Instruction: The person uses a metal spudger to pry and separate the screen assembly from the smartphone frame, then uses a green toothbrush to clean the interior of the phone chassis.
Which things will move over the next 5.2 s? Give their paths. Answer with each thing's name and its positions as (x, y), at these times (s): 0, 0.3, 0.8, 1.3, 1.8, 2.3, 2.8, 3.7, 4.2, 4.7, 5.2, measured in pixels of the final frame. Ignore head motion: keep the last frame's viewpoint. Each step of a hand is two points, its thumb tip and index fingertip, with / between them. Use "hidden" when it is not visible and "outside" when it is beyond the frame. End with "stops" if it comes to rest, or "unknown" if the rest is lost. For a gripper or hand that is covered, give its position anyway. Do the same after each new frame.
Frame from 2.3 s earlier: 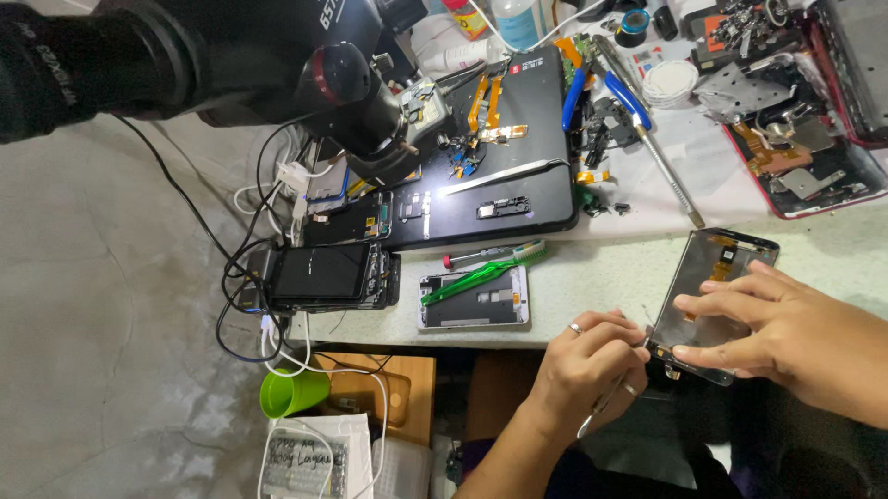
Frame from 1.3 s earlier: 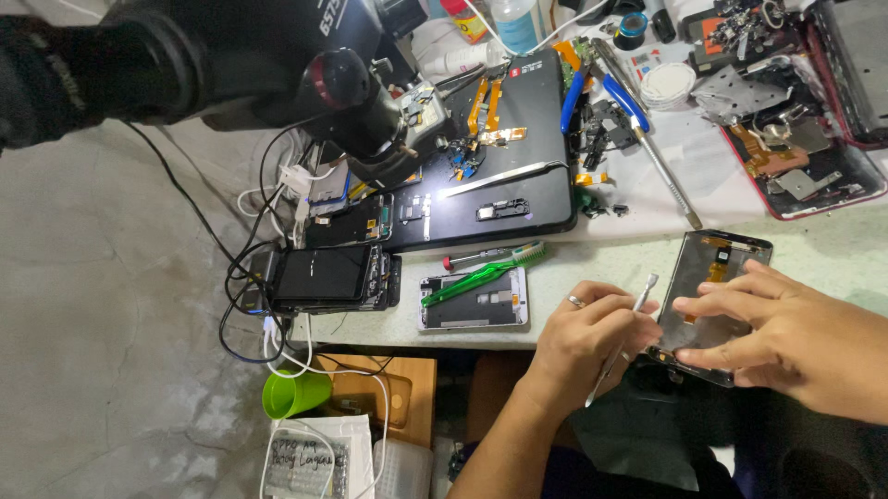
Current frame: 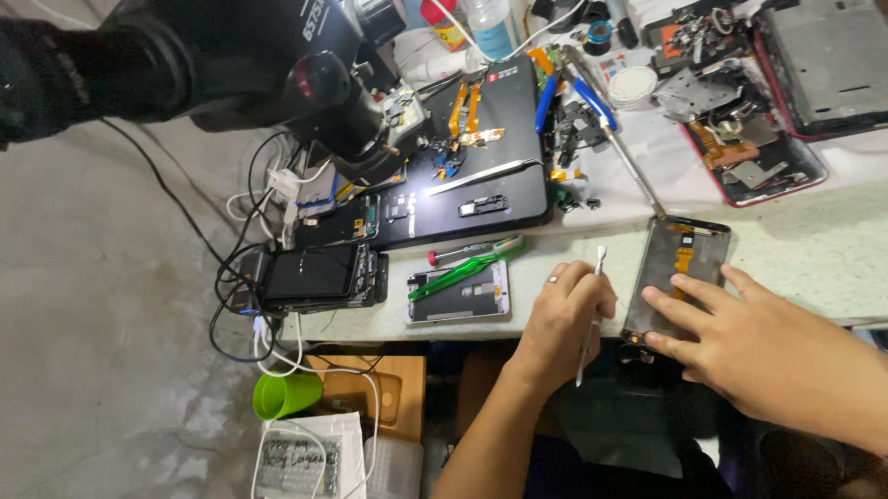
metal spudger: (590, 316) (600, 302) (566, 316) (607, 328) (628, 310) (546, 357) (579, 363) (574, 366) (580, 370) (587, 367) (591, 368)
phone screen assembly with orange flex cable: (677, 288) (675, 293) (674, 292) (674, 291) (681, 294) (675, 298) (676, 303) (659, 302) stops
left hand: (590, 313)/(604, 307) (599, 295)/(614, 291) (601, 296)/(591, 305) (616, 322)/(623, 319) (637, 297)/(634, 298) (618, 335)/(570, 341) (612, 347)/(604, 341) (593, 353)/(599, 339) (599, 355)/(599, 345) (607, 346)/(606, 338) (608, 347)/(606, 337)
right hand: (703, 381)/(647, 332) (694, 383)/(649, 349) (689, 385)/(647, 351) (689, 382)/(643, 340) (689, 389)/(669, 355) (688, 385)/(659, 357) (678, 350)/(646, 308) (657, 347)/(637, 309) stops

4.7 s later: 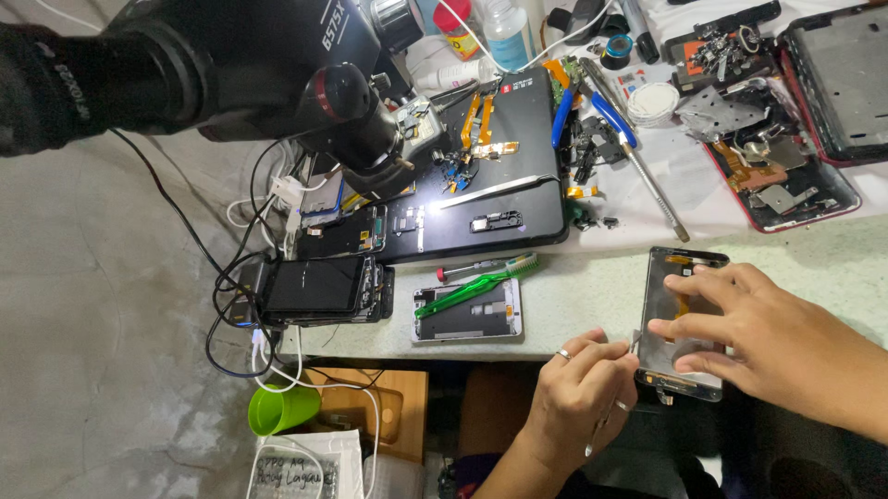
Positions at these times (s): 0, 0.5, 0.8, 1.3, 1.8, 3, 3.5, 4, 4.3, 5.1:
metal spudger: (612, 392) (616, 394) (618, 392) (613, 398) (618, 391) (621, 373) (613, 388) (623, 394) (627, 399) (623, 403)
left hand: (633, 371)/(633, 362) (635, 372)/(634, 361) (636, 371)/(633, 363) (634, 378)/(632, 367) (639, 375)/(634, 368) (640, 363)/(637, 353) (631, 371)/(631, 364) (644, 388)/(638, 371) (650, 380)/(642, 373) (643, 380)/(640, 373)

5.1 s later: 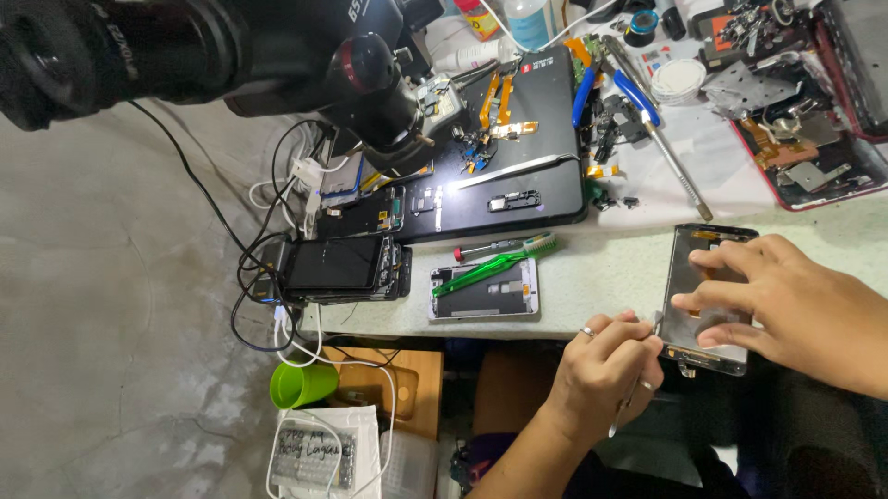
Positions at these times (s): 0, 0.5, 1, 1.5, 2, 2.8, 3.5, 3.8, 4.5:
metal spudger: (635, 374) (641, 376) (643, 373) (647, 387) (644, 376) (646, 360) (647, 359) (649, 369) (650, 366)
phone screen assembly with orange flex cable: (708, 298) (711, 301) (711, 300) (713, 315) (710, 324) stops
right hand: (707, 346)/(678, 302) (705, 349)/(677, 303) (707, 345)/(676, 300) (710, 360)/(675, 314) (709, 373)/(673, 329) (716, 371)/(680, 330) (716, 371)/(678, 328) (725, 370)/(681, 329) (713, 376)/(678, 331)

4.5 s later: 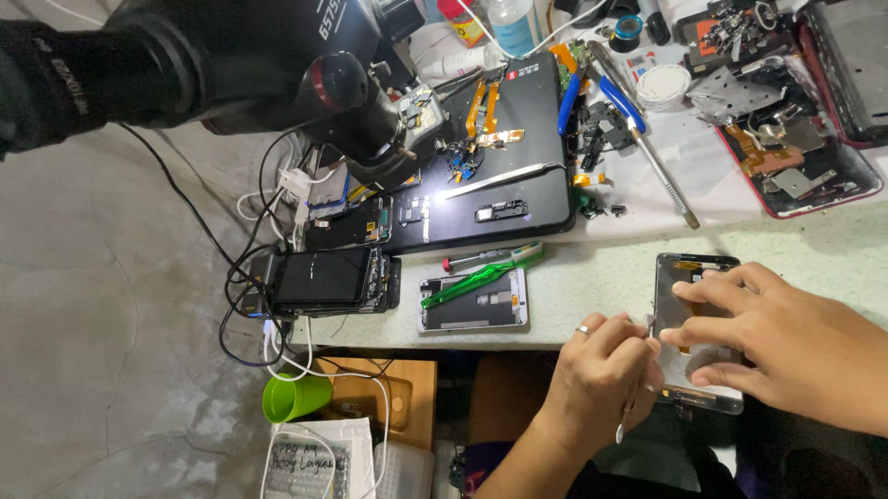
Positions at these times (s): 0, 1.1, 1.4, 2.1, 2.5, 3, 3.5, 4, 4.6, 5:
metal spudger: (635, 378) (640, 370) (643, 363) (611, 301) (635, 298) (632, 289) (598, 253) (629, 384) (589, 391) (596, 387)
left hand: (656, 363)/(649, 351) (657, 360)/(654, 344) (658, 358)/(657, 335) (637, 297)/(639, 288) (652, 295)/(656, 299) (633, 292)/(645, 286) (603, 264)/(614, 259) (640, 371)/(654, 349) (604, 390)/(595, 389) (617, 386)/(613, 384)
right hand: (698, 385)/(665, 340) (700, 388)/(671, 339) (701, 390)/(679, 344) (710, 389)/(677, 346) (711, 389)/(687, 350) (711, 382)/(682, 347) (710, 383)/(672, 344) (707, 378)/(680, 347) (717, 372)/(683, 334) (724, 377)/(676, 333)

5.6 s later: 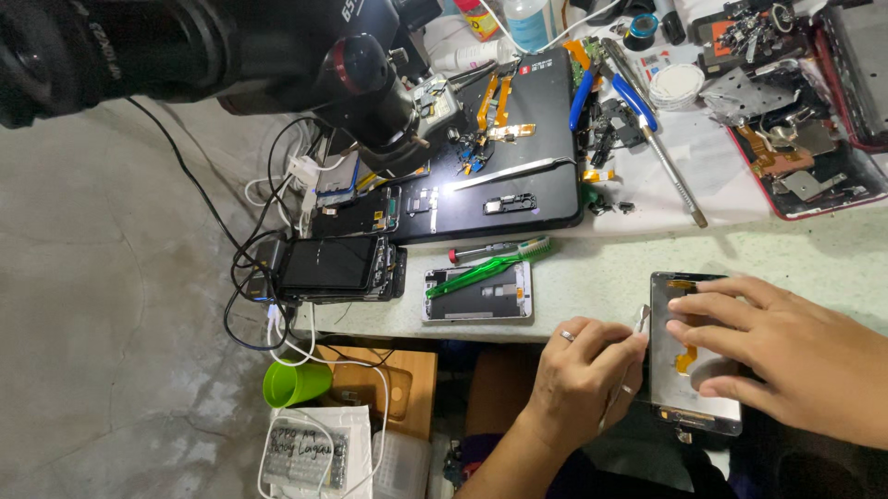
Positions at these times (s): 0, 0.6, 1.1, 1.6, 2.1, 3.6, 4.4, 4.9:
metal spudger: (622, 369) (619, 370) (625, 366) (629, 366) (631, 366) (637, 351) (638, 350) (638, 342)
left hand: (639, 360)/(641, 341) (635, 359)/(637, 340) (640, 358)/(641, 337) (645, 352)/(644, 334) (646, 348)/(641, 333) (651, 340)/(644, 321) (651, 335)/(649, 322) (653, 323)/(646, 319)

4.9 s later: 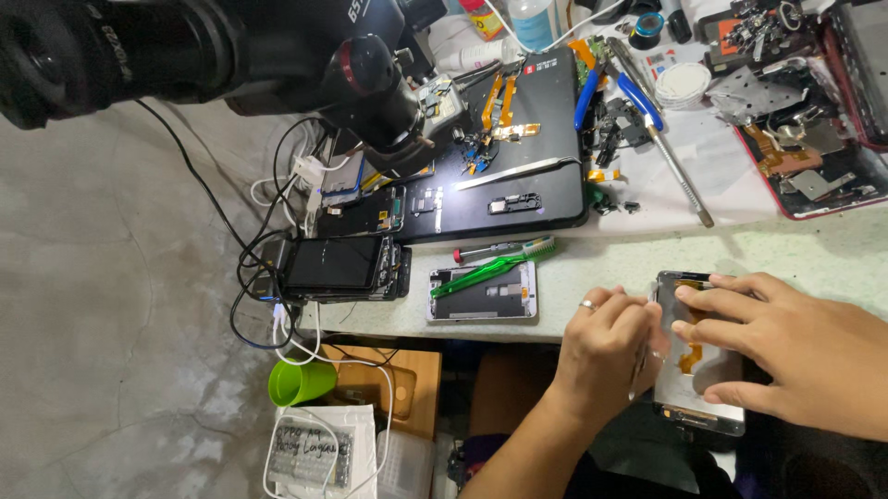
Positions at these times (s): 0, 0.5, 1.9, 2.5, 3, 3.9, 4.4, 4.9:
phone screen assembly with orange flex cable: (699, 352) (696, 353) (699, 353) (698, 351) (697, 354) (695, 351) (698, 350) (717, 358)
left hand: (658, 325)/(651, 321) (659, 324)/(657, 303) (663, 325)/(660, 315) (658, 327)/(655, 313) (663, 322)/(659, 302) (651, 330)/(649, 315) (655, 332)/(654, 319) (651, 336)/(650, 324)
right hand: (714, 396)/(674, 327) (718, 399)/(682, 332) (718, 398)/(682, 332) (717, 399)/(676, 329) (719, 402)/(681, 332) (717, 397)/(672, 326) (713, 397)/(673, 327) (718, 391)/(698, 342)

